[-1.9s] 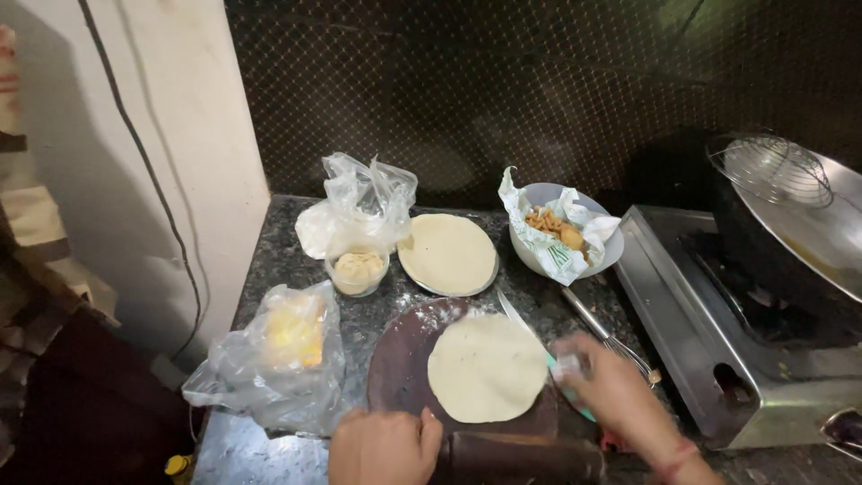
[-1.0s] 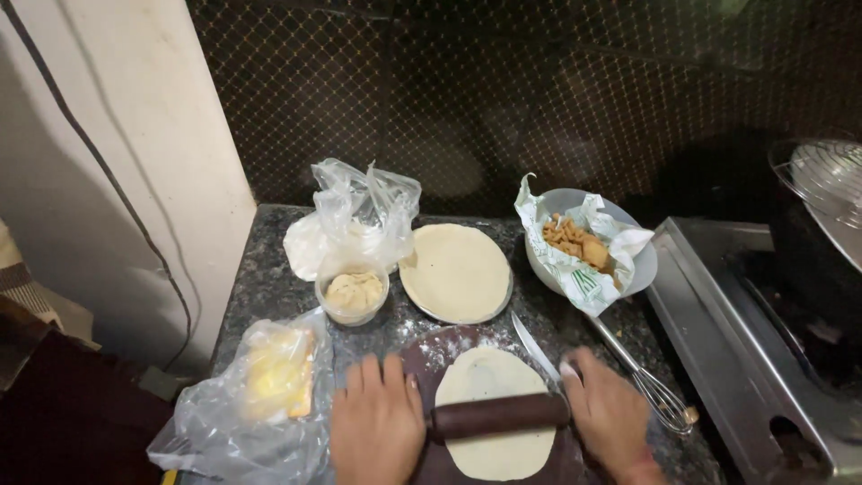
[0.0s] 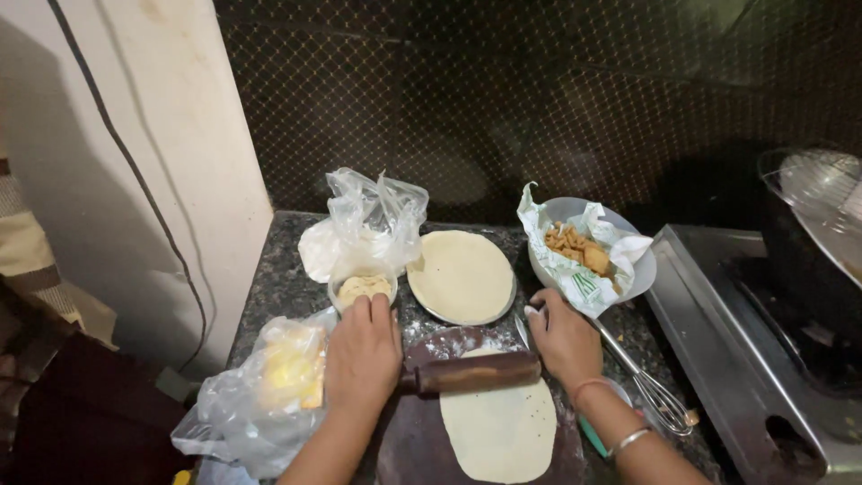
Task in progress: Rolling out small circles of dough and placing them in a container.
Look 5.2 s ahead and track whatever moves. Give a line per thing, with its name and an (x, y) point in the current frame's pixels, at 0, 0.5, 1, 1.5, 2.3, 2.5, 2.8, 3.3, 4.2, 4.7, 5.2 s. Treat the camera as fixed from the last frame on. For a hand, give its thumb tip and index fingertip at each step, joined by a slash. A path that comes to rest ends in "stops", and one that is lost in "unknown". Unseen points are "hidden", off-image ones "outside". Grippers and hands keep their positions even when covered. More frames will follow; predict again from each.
dark wooden rolling pin: (477, 372) (489, 474) (504, 380) (514, 419) outside outside outside (502, 481) (475, 419) (488, 483) outside
thin speckled dough circle: (497, 416) (497, 416) (497, 416) (497, 416) (491, 412) (492, 414) (540, 395) (474, 398) (474, 398) (472, 404) (497, 379)
left hand: (394, 318)/(379, 315) (390, 459)/(373, 452) (420, 332)/(414, 324) (436, 388)/(418, 380) outside outside (426, 463)/outside (399, 437)/(378, 467) (406, 386)/(389, 385) (409, 447)/(378, 481) (417, 453)/(388, 478)
right hand: (530, 311)/(539, 304) (567, 426)/(574, 418) (575, 327)/(582, 335) (593, 383)/(595, 374) (522, 374)/(534, 351) (516, 383)/(520, 367) (569, 350)/(552, 335) (555, 424)/(544, 420) (541, 373)/(550, 372) (503, 372)/(512, 351) (498, 350)/(499, 326)

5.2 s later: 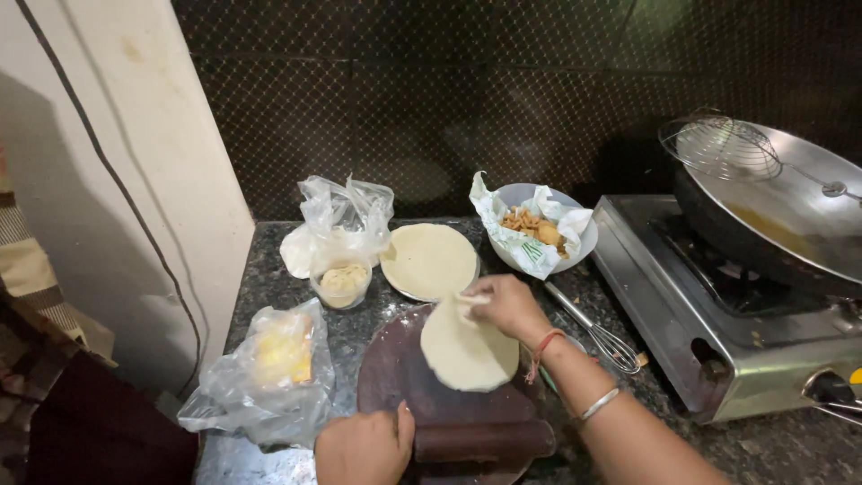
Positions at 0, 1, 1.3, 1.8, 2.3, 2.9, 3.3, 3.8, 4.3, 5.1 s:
dark wooden rolling pin: (482, 442) (454, 337) (452, 372) (452, 442) (462, 460) (467, 467) (437, 355) (439, 381) (461, 435) (501, 438)
thin speckled dough circle: (469, 344) (451, 382) (451, 382) (451, 382) (448, 388) (437, 386) (437, 386) (437, 386) (438, 376) (448, 301)
left hand: (402, 405)/(380, 431) (422, 275)/(408, 285) (399, 314)/(389, 321) (385, 418)/(366, 425) (395, 409)/(365, 444) (392, 413)/(373, 446) (381, 299)/(370, 313) (377, 338)/(362, 347) (396, 405)/(369, 446) (417, 403)/(396, 444)
right hand: (467, 318)/(466, 298) (521, 298)/(528, 295) (514, 338)/(524, 328) (513, 392)/(520, 375) (483, 350)/(475, 346) (517, 383)/(494, 390) (498, 316)/(500, 314) (506, 352)/(512, 350) (461, 349)/(464, 326) (470, 297)/(441, 294)

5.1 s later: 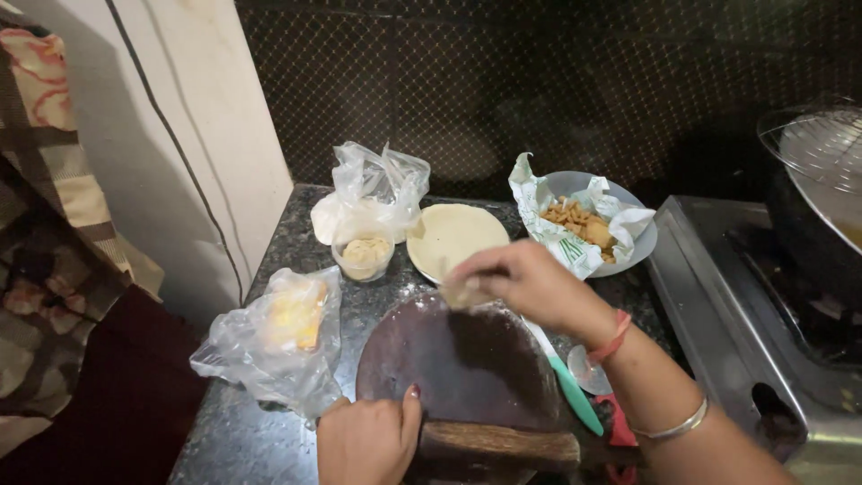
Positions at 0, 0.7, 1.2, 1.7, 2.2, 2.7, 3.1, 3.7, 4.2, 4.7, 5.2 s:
dark wooden rolling pin: (498, 446) (450, 325) (447, 383) (477, 447) (486, 434) (498, 430) (459, 391) (451, 316) (441, 311) (449, 404) (450, 300)
thin speckled dough circle: (465, 291) (444, 359) (444, 359) (447, 362) (447, 360) (487, 286) (444, 345) stops
left hand: (415, 392)/(389, 427) (389, 268)/(378, 280) (379, 347)/(359, 348) (406, 407)/(376, 440) (409, 389)/(384, 422) (416, 388)/(391, 418) (380, 367)/(361, 398) (388, 261)/(376, 265) (371, 261)/(358, 261) (373, 387)/(355, 397) (392, 245)/(379, 242)
right hand: (487, 291)/(456, 283) (513, 282)/(521, 277) (519, 357)/(526, 350) (471, 325)/(477, 305) (474, 325)/(476, 317) (502, 284)/(481, 274) (524, 359)/(511, 358) (508, 271)/(515, 268) (490, 266)/(503, 260) (520, 354)/(523, 344) (514, 253)/(518, 248)

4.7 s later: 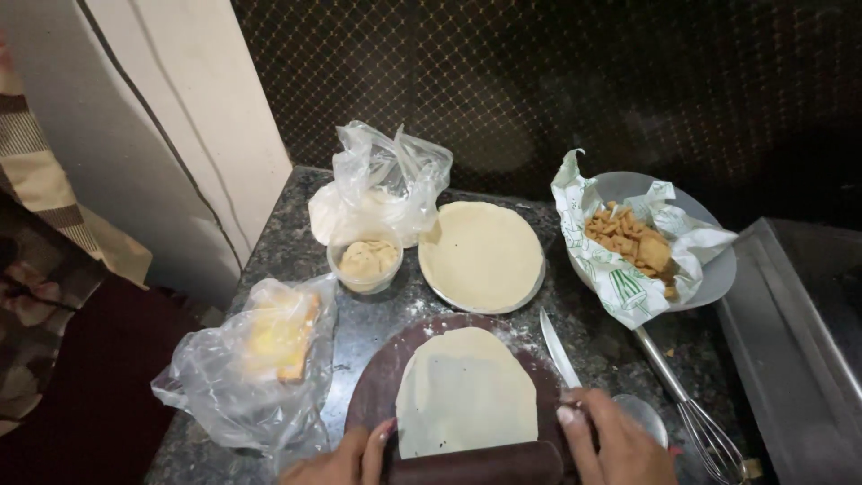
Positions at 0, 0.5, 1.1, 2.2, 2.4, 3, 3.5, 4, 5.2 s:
dark wooden rolling pin: (474, 466) (485, 340) (504, 472) (501, 477) outside outside outside (480, 371) outside
thin speckled dough circle: (466, 399) (466, 399) (466, 399) (466, 399) (481, 410) (508, 427) (458, 409) (458, 409) (455, 396)
left hand: (383, 431)/(361, 440) (414, 266)/(398, 261) (403, 427)/(384, 425) (405, 441)/(375, 467) (410, 454)/(373, 483) (394, 438)/(362, 455) (388, 441)/(361, 457) (428, 279)/(414, 279) (393, 450)/(355, 470)
right hand: (568, 412)/(571, 396) (568, 282)/(573, 275) (592, 414)/(604, 402) (574, 399)/(588, 380) (521, 355)/(533, 330) (546, 360)/(529, 357) (570, 437)/(538, 430) (574, 335)/(585, 332) (492, 361)/(506, 332)

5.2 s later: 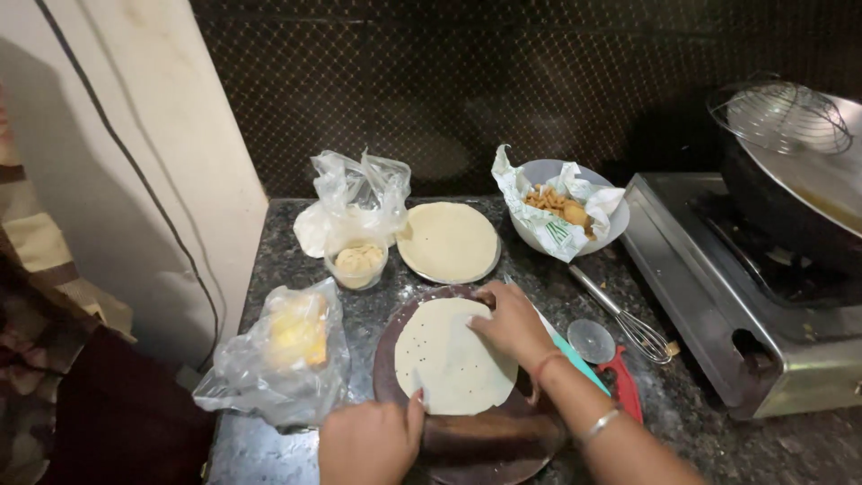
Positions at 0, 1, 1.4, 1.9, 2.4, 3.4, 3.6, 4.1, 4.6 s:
dark wooden rolling pin: (492, 435) (500, 436) (461, 326) (462, 372) (488, 415) (501, 430) (468, 365) (471, 307) (472, 381)
left hand: (418, 397)/(389, 426) (418, 393)/(399, 418) (395, 267)/(382, 276) (384, 333)/(371, 340) (406, 393)/(385, 427) (418, 385)/(397, 415) (395, 335)/(377, 349) (420, 262)/(412, 252) (415, 361)/(395, 367)
right hand: (477, 319)/(483, 296) (525, 383)/(499, 383) (513, 284)/(520, 282) (521, 332)/(530, 330) (492, 315)/(501, 295) (540, 359)/(519, 366) (524, 339)/(523, 336) (522, 260)/(530, 267) (534, 339)/(543, 338)

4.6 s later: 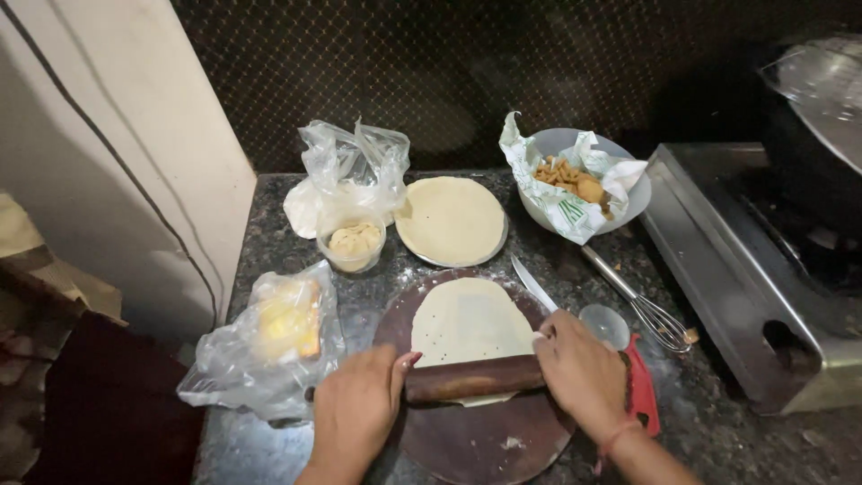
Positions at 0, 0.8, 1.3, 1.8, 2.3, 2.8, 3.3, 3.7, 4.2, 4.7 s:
dark wooden rolling pin: (474, 379) (502, 423) (487, 395) (470, 297) (454, 365) (483, 424) (500, 447) (491, 438) (467, 307) (461, 338)
thin speckled dough circle: (471, 337) (511, 318) (455, 332) (455, 332) (455, 332) (457, 329) (517, 298) (459, 343) stops
left hand: (412, 359)/(391, 364) (440, 381)/(406, 413) (413, 357)/(389, 393) (432, 232)/(423, 228) (383, 322)/(367, 326) (417, 381)/(385, 412) (424, 390)/(396, 418) (404, 380)/(387, 404) (409, 244)/(402, 242) (389, 293)/(378, 288)
right hand: (542, 333)/(552, 331) (517, 261)/(509, 262) (542, 343)/(529, 340) (539, 258)/(550, 253) (528, 333)/(536, 328) (484, 292)/(493, 270) (527, 260)/(512, 249) (541, 350)/(520, 361) (542, 261)/(548, 261) (526, 300)/(535, 299)

